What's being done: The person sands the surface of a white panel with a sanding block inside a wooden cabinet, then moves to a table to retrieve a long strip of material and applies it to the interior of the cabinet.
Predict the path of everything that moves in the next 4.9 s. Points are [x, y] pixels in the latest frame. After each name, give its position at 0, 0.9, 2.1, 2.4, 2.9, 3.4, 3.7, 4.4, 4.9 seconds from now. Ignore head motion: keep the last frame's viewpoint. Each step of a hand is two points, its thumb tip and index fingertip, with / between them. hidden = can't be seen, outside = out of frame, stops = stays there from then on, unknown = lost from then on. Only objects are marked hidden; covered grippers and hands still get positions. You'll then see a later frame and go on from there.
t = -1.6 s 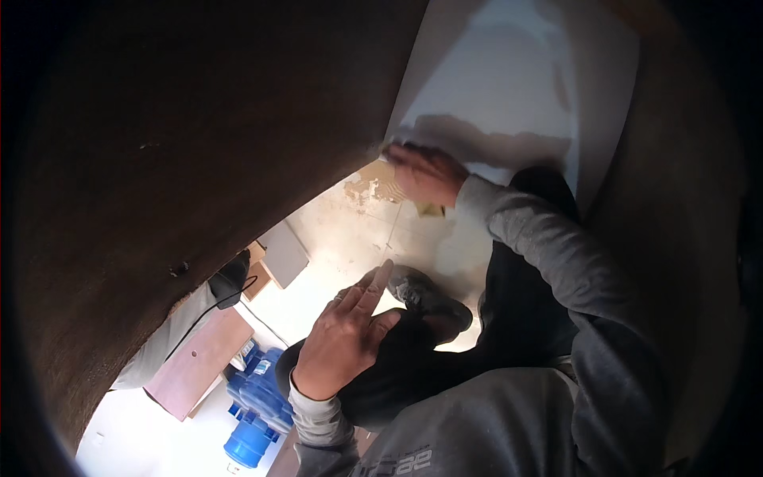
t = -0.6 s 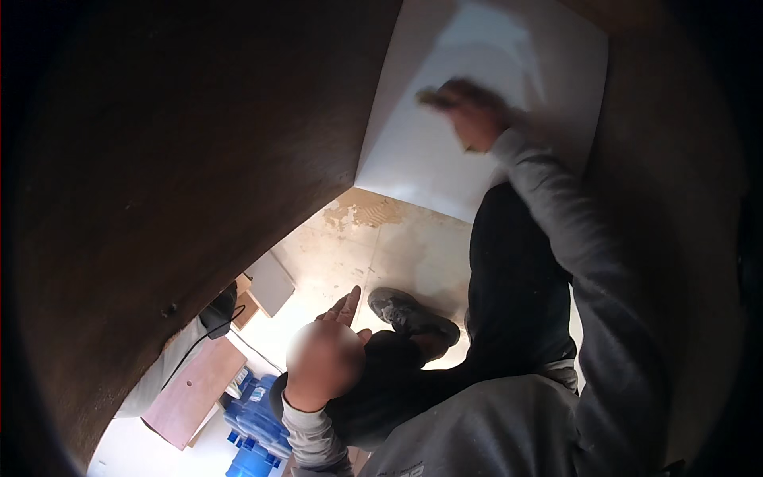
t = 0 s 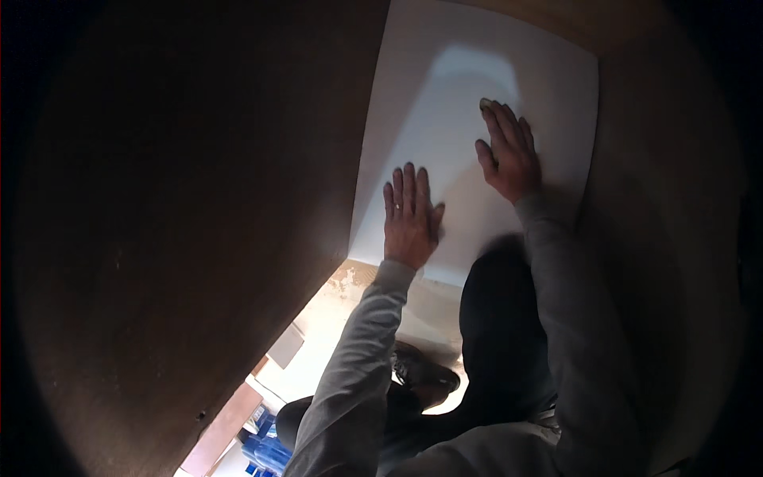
yellowish sanding pad: [498, 122] [499, 140] [478, 170] [474, 179] [469, 190] [467, 196] [466, 196] [463, 184] [413, 96]
left hand: [442, 207]/[421, 170] [458, 111]/[420, 69] [452, 134]/[418, 95] [447, 152]/[412, 116] [448, 142]/[411, 109] [449, 128]/[412, 96] [446, 120]/[407, 90] [445, 209]/[420, 180] [448, 213]/[425, 184]
right hand: [482, 141]/[489, 106] [485, 159]/[488, 120] [467, 191]/[468, 160] unknown

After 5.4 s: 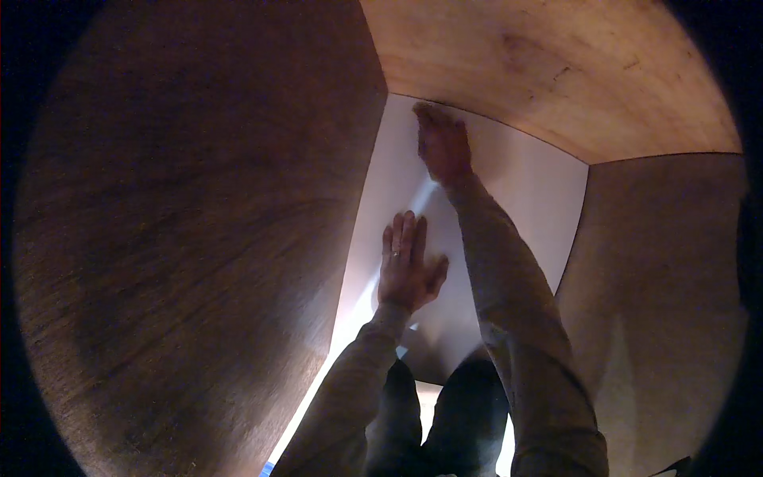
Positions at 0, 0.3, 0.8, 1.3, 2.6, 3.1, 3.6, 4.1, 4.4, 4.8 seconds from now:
yellowish sanding pad: [429, 117] [415, 137] [449, 129] [420, 114] [379, 163] [397, 123] [374, 210] [380, 184] [375, 187] [374, 190]
left hand: [444, 259]/[419, 219] [440, 260]/[415, 221] [441, 260]/[415, 221] [437, 261]/[414, 222] [442, 261]/[419, 221] [442, 262]/[429, 227] [439, 274]/[436, 247] stops
right hand: [423, 136]/[417, 110] [414, 149]/[407, 124] [442, 147]/[439, 119] [414, 129]/[406, 108] [390, 187]/[377, 157] [404, 147]/[382, 121] [390, 211]/[360, 201] [389, 204]/[362, 184] stops

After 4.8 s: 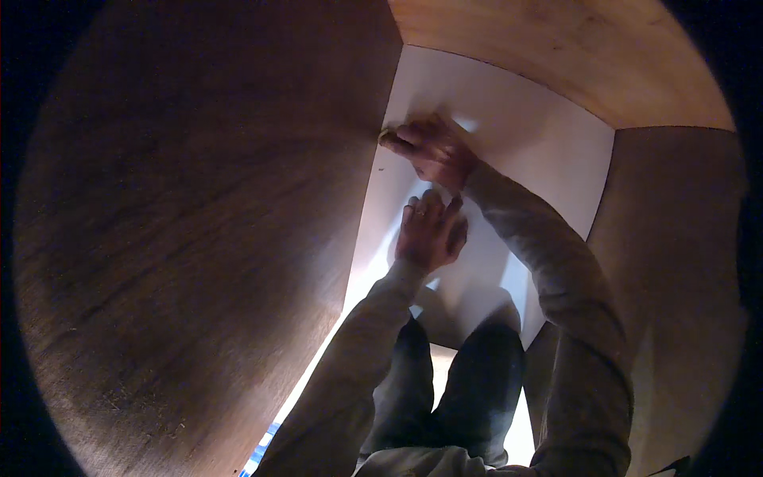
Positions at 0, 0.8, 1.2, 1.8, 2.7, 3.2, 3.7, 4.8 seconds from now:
yellowish sanding pad: [397, 140] [398, 151] [402, 132] [401, 135] [408, 144] [383, 209] [458, 134] [542, 187]
left hand: [462, 229]/[460, 197] [461, 228]/[455, 200] [463, 227]/[459, 198] [462, 229]/[460, 198] [458, 231]/[456, 203] [450, 237]/[452, 218] [419, 173]/[415, 142] unknown
right hand: [412, 153]/[382, 137] [411, 156]/[384, 142] [417, 147]/[386, 126] [410, 146]/[381, 127] [409, 159]/[392, 137] [407, 196]/[383, 183] [448, 153]/[452, 116] [501, 188]/[550, 174]

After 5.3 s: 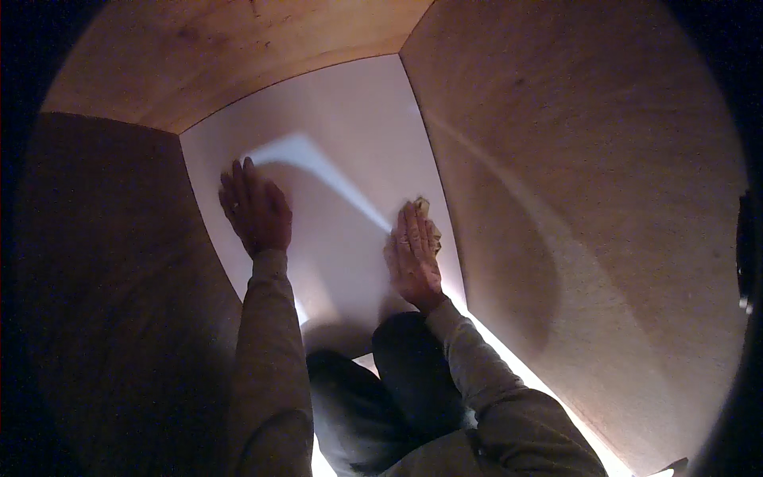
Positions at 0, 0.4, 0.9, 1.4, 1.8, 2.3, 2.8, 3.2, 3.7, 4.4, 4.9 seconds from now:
yellowish sanding pad: [423, 224] [395, 116] [392, 185] [404, 221] [385, 108] [413, 199] [357, 91] [313, 100] [222, 125] [449, 264] [442, 144]
left hand: [267, 184]/[246, 161] [263, 183]/[243, 161] [263, 182]/[243, 159] [265, 178]/[244, 154] [265, 180]/[242, 156] [267, 177]/[245, 152] [279, 178]/[258, 150] [262, 177]/[243, 154] [255, 176]/[233, 159] [302, 252]/[279, 222] [307, 248]/[284, 219]
right hand: [386, 249]/[404, 210] [356, 146]/[376, 102] [395, 194]/[405, 154] [396, 224]/[426, 186] [355, 124]/[396, 85] [385, 218]/[419, 178] [333, 101]/[361, 67] [301, 116]/[307, 79] [229, 150]/[215, 118] [419, 277]/[453, 242] [390, 171]/[438, 129]

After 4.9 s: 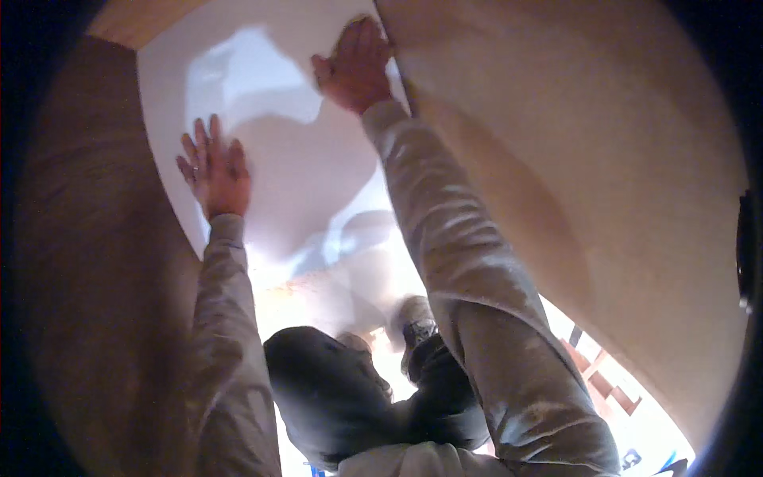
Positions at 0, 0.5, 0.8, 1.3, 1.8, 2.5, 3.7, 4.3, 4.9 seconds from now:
yellowish sanding pad: [353, 42] [393, 206] [362, 91] [314, 78] [267, 279] [276, 239] [378, 223] [350, 159] [380, 125]
left hand: [230, 148]/[209, 121] [233, 142]/[207, 118] [247, 133]/[218, 108] [340, 238]/[323, 203] [364, 315]/[359, 310] [333, 341]/[341, 339] [355, 317]/[381, 300] [363, 378]/[371, 361] [310, 341]/[302, 309]
right hand: [303, 70]/[349, 31] [365, 232]/[397, 193] [330, 111]/[357, 70] [310, 104]/[308, 72] [282, 288]/[255, 297] [304, 250]/[272, 241] [367, 235]/[358, 225] [335, 170]/[328, 153] [345, 165]/[358, 118]

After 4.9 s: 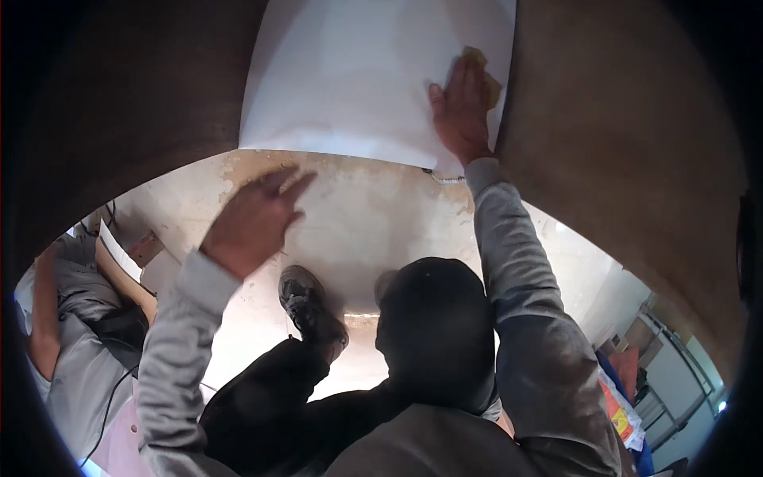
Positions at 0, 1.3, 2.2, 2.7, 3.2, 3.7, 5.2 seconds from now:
yellowish sanding pad: [479, 78] [470, 159] [570, 305] [396, 416] outside outside hidden
left hand: [296, 223]/[313, 179] [293, 426]/[251, 389] outside outside outside outside unknown
right hand: [430, 90]/[463, 64] [456, 156]/[466, 138] [508, 314]/[491, 274] [389, 431]/[388, 397] outside outside unknown

